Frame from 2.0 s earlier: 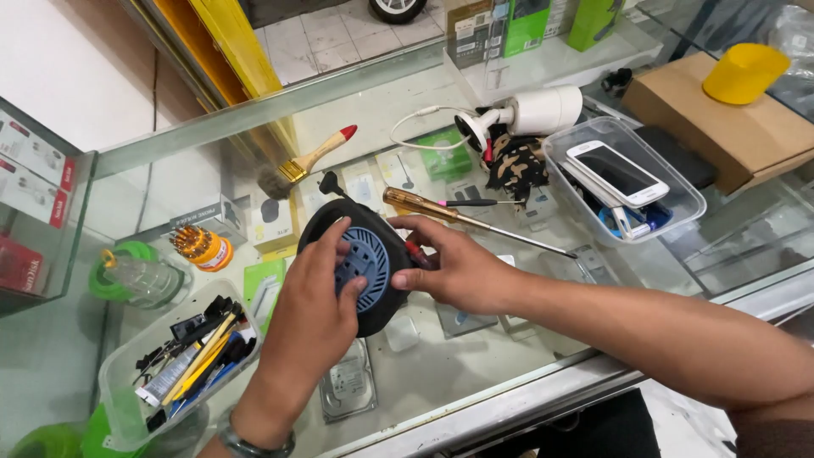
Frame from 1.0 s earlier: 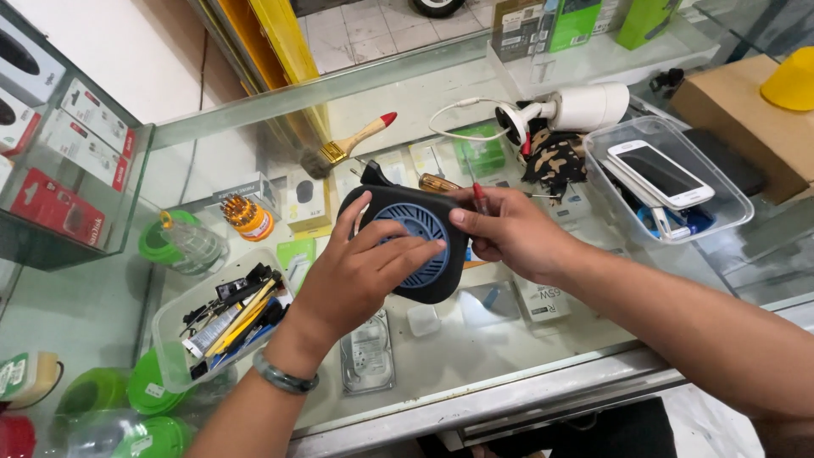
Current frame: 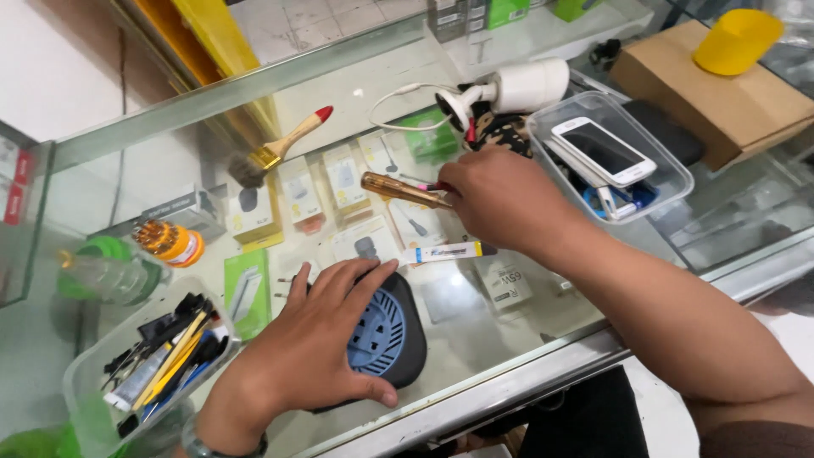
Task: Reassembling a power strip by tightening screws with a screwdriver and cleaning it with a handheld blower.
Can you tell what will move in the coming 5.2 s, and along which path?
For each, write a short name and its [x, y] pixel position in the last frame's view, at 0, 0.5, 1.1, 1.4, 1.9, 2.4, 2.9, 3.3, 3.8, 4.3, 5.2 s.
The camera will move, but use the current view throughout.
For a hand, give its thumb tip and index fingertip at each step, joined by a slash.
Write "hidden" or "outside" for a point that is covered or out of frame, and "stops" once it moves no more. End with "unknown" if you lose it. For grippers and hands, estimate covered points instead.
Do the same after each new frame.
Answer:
black and blue power strip reel: [375, 337] [373, 331] [359, 330] [375, 318] [334, 250] [371, 259] [374, 265] [386, 290] [385, 352] [400, 350] [409, 360]
large amber-handled screwdriver: [413, 193] [413, 193] [387, 194] [378, 143] [412, 175] [460, 221] [457, 237] [446, 243] [385, 267] [172, 311] [88, 327]
small red and clear screwdriver: [435, 187] [545, 120] [515, 163] stops
black precision screwdriver with pink cap: [455, 186] [455, 186] [418, 173] [439, 239] stops
left hand: [400, 403]/[391, 263] [399, 394]/[393, 268] [353, 409]/[342, 255] [367, 400]/[363, 258] [276, 294]/[335, 225] [306, 257]/[357, 259] [316, 266]/[372, 274] [342, 277]/[371, 293] [370, 314]/[392, 285] [373, 306]/[376, 270] [383, 298]/[385, 311]
right hand: [452, 192]/[450, 191] [571, 138]/[561, 139] [412, 215]/[415, 189] [443, 153]/[422, 117] [595, 94]/[561, 88] [523, 239]/[552, 165] [645, 291]/[559, 202] [525, 232]/[513, 196] [488, 206]/[464, 202] [298, 151]/[313, 132] [240, 318]/[293, 300]

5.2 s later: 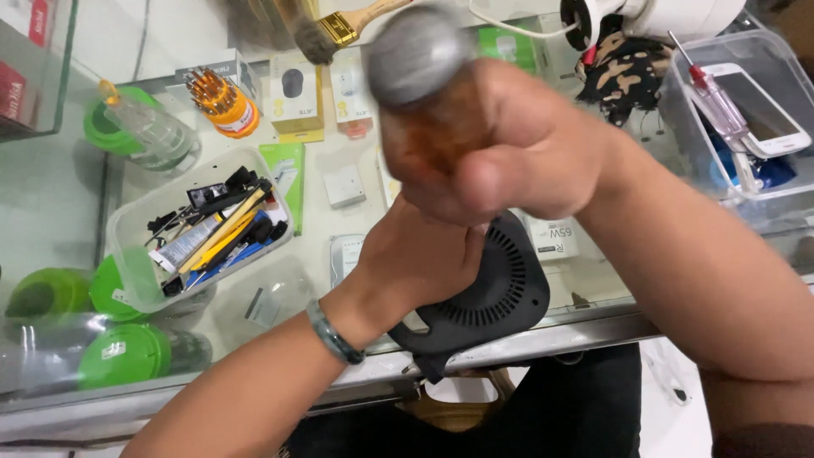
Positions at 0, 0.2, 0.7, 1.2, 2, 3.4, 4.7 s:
black and blue power strip reel: [490, 290] [487, 290] [482, 283] [478, 266] [437, 170] [443, 188] [430, 208]
large amber-handled screwdriver: [435, 121] [449, 62] [656, 77] [656, 92] [654, 94] [723, 89] [435, 140]
left hand: [476, 220]/[470, 234] [478, 229]/[480, 213] [473, 232]/[498, 224] [476, 209]/[466, 155] [454, 226]/[465, 109] [471, 241]/[434, 112] [419, 126]/[434, 106]
right hand: [468, 192]/[468, 191] [460, 67]/[418, 106] outside/[745, 0] outside/[723, 24] outside outside [500, 194]/[486, 149]

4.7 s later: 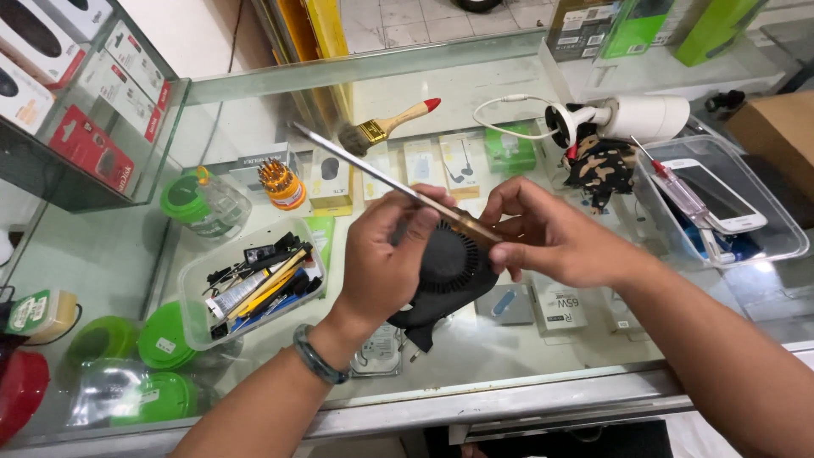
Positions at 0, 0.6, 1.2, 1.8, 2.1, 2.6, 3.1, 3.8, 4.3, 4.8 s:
black and blue power strip reel: [443, 265] [443, 265] [444, 261] [445, 222] [376, 144] [254, 101] [249, 102] [267, 105] [273, 103] [274, 99]
large amber-handled screwdriver: [445, 212] [442, 202] [647, 76] [581, 103] [484, 151] [436, 228] [436, 233] [431, 231] [438, 235] [455, 237]
left hand: [433, 202]/[445, 189] [389, 193]/[405, 183] [435, 314]/[410, 224] [430, 219]/[414, 189] [345, 157]/[338, 155] [259, 140]/[235, 101] [253, 142]/[220, 102] [277, 151]/[231, 103] [277, 147]/[248, 108] [299, 143]/[294, 115]
right hand: [498, 255]/[486, 221] [496, 221]/[490, 213] [622, 111]/[621, 112] [564, 153]/[556, 133] [518, 200]/[526, 157] [473, 262]/[464, 235] [471, 267]/[464, 241] [471, 266]/[463, 244] [478, 265]/[467, 250] [495, 249]/[505, 283]

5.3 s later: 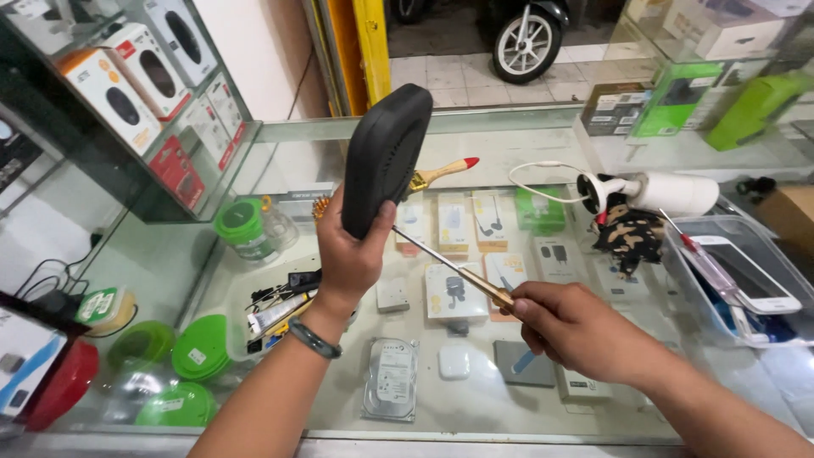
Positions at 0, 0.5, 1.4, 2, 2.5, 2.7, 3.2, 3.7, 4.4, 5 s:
black and blue power strip reel: [385, 155] [388, 169] [385, 179] [384, 177] [386, 179] [385, 181] [386, 178] [394, 182] [427, 202] [458, 219]
large amber-handled screwdriver: [477, 280] [512, 269] [542, 272] [543, 270] [531, 276] [540, 273] [533, 273] [528, 279] [543, 254] [607, 302]
left hand: [389, 203]/[382, 174] [397, 205]/[389, 187] [396, 212]/[382, 196] [397, 212]/[378, 197] [399, 214]/[380, 200] [400, 214]/[380, 203] [399, 210]/[381, 196] [406, 214]/[390, 197] [402, 211]/[415, 209] [429, 229]/[439, 213]
right hand: [516, 303]/[526, 332] [527, 296]/[531, 276] [517, 298]/[519, 286] [521, 286]/[521, 287] [509, 305]/[530, 301] [515, 291]/[533, 303] [518, 298]/[519, 290] [512, 312]/[517, 304] [546, 272]/[546, 260] [630, 239]/[635, 242]

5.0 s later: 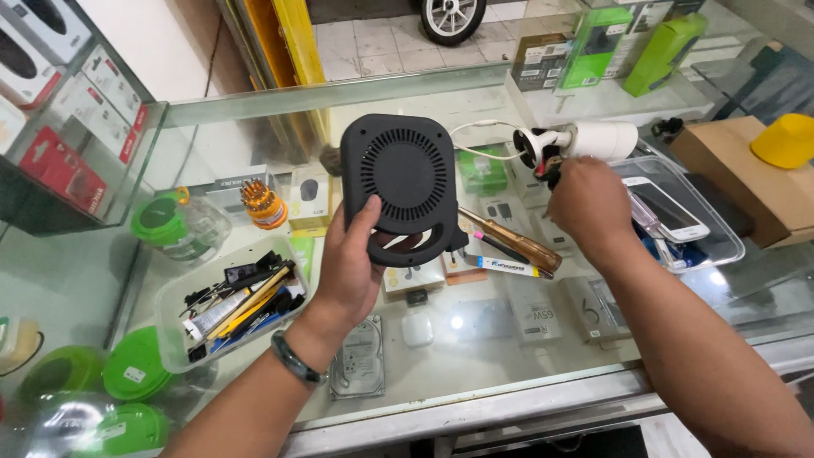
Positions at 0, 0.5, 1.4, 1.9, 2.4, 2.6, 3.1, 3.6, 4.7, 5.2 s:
black and blue power strip reel: [402, 184] [414, 193] [429, 237] [419, 194] [426, 249] [414, 235] [387, 277] [375, 258] [419, 275] [413, 231]
black and tan patterned cloth: [560, 174] [589, 133] [495, 201] [487, 217] [506, 216] [497, 218] [456, 213] [431, 212] [445, 218] [448, 219]
left hand: [372, 198]/[381, 180] [393, 203]/[403, 187] [413, 223]/[413, 205] [392, 218]/[401, 200] [385, 231]/[441, 208] [382, 236]/[437, 202] [367, 226]/[425, 204] [348, 229]/[415, 239] [400, 250]/[431, 213] [367, 227]/[423, 196]
right hand: [568, 186]/[572, 189] [633, 113]/[630, 101] [439, 283]/[438, 200] [428, 318]/[422, 236] [437, 259]/[442, 191] [422, 277]/[430, 196] [404, 351]/[388, 244] [396, 367]/[370, 281] [422, 342]/[412, 224] [442, 272]/[440, 162]

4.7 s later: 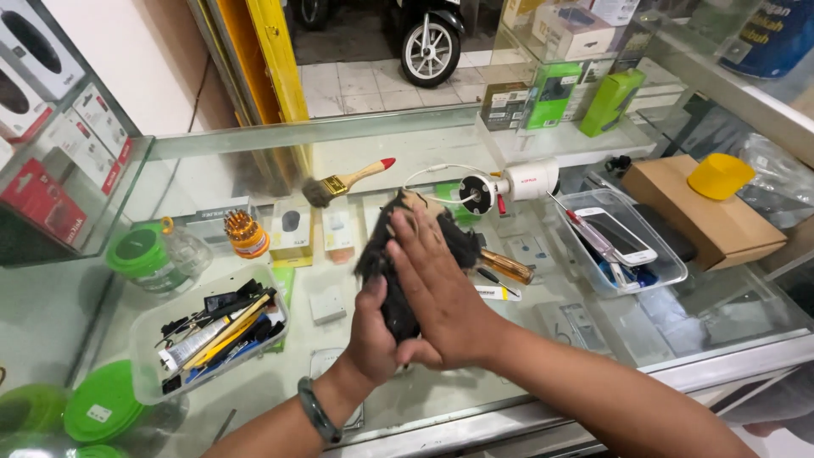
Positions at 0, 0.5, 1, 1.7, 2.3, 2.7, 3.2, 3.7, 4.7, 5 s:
black and blue power strip reel: [397, 299] [390, 257] [351, 234] [337, 232] [324, 219] [340, 222] [395, 256] [422, 280] [401, 262] [393, 250]
black and tan patterned cloth: [417, 242] [421, 244] [399, 247] [396, 244] [405, 237] [430, 215] [449, 242] [405, 204] [474, 218] [434, 300]
left hand: [378, 275]/[408, 241] [348, 253]/[399, 225] [304, 237]/[371, 229] [283, 237]/[339, 210] [244, 218]/[291, 182] [255, 220]/[307, 183] [364, 268]/[385, 208] [452, 342]/[447, 253] [359, 235]/[365, 224] [363, 239]/[376, 217]
right hand: [399, 359]/[389, 248] [417, 293]/[414, 194] [379, 374]/[361, 283] [373, 361]/[370, 282] [420, 293]/[388, 287] [448, 259]/[420, 248] [452, 259]/[436, 199] [449, 260]/[434, 220] [509, 198]/[506, 182] [429, 295]/[412, 262]

